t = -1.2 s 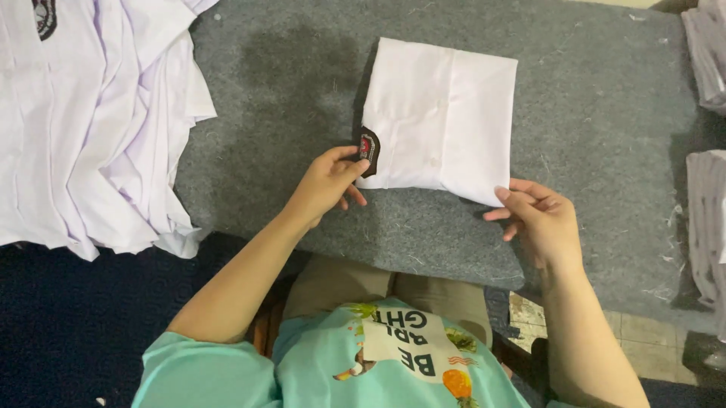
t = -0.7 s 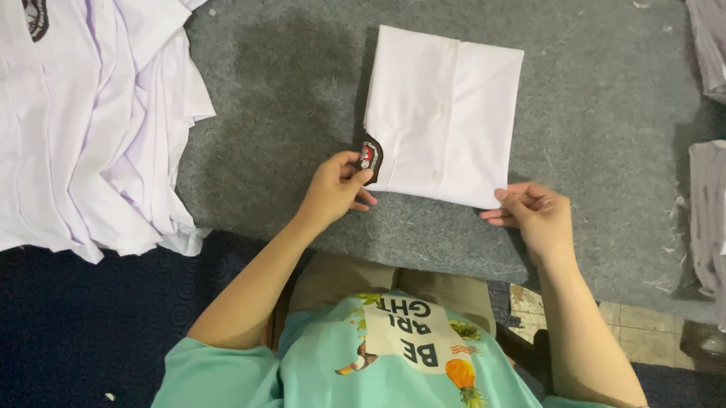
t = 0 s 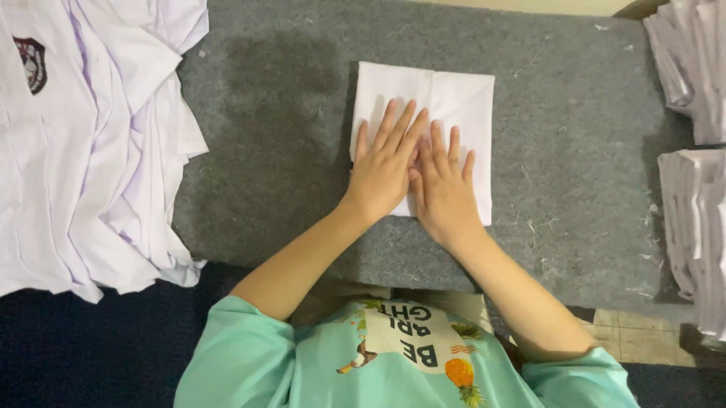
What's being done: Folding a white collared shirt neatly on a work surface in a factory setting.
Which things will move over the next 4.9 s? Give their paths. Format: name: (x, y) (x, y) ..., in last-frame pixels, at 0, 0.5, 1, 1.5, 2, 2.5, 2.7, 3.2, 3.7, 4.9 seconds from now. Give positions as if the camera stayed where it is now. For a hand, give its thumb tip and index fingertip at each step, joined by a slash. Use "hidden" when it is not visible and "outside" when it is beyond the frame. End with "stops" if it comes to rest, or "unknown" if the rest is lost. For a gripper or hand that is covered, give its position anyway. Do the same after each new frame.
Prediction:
left hand: (412, 157)/(421, 119) (414, 154)/(411, 119) (431, 123)/(423, 90) (362, 91)/(348, 86) (360, 111)/(355, 108) (365, 118)/(354, 120) (364, 117)/(354, 121) (361, 118)/(355, 118) (366, 91)/(359, 91) (367, 70)/(362, 74)
right hand: (416, 175)/(425, 138) (412, 165)/(423, 133) (419, 119)/(436, 94) (487, 95)/(495, 89) (482, 112)/(487, 114) (482, 117)/(484, 123) (486, 119)/(483, 123) (482, 122)/(484, 125) (487, 102)/(483, 103) (488, 85)/(487, 89)

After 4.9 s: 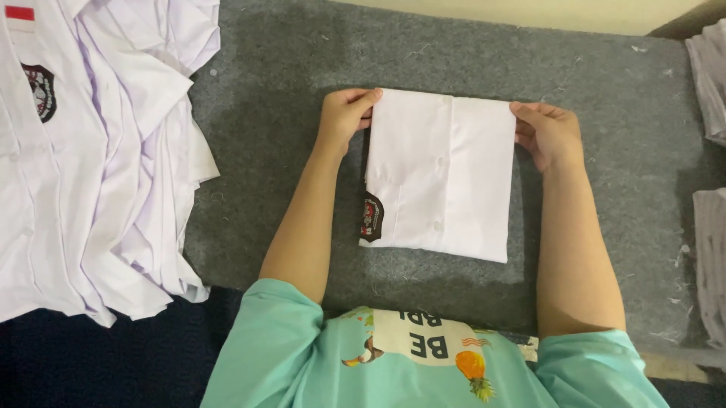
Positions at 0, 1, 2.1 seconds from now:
left hand: (383, 91)/(377, 92) (474, 175)/(474, 143) (462, 163)/(457, 122)
right hand: (513, 107)/(511, 110) (466, 241)/(457, 228) (433, 230)/(453, 190)

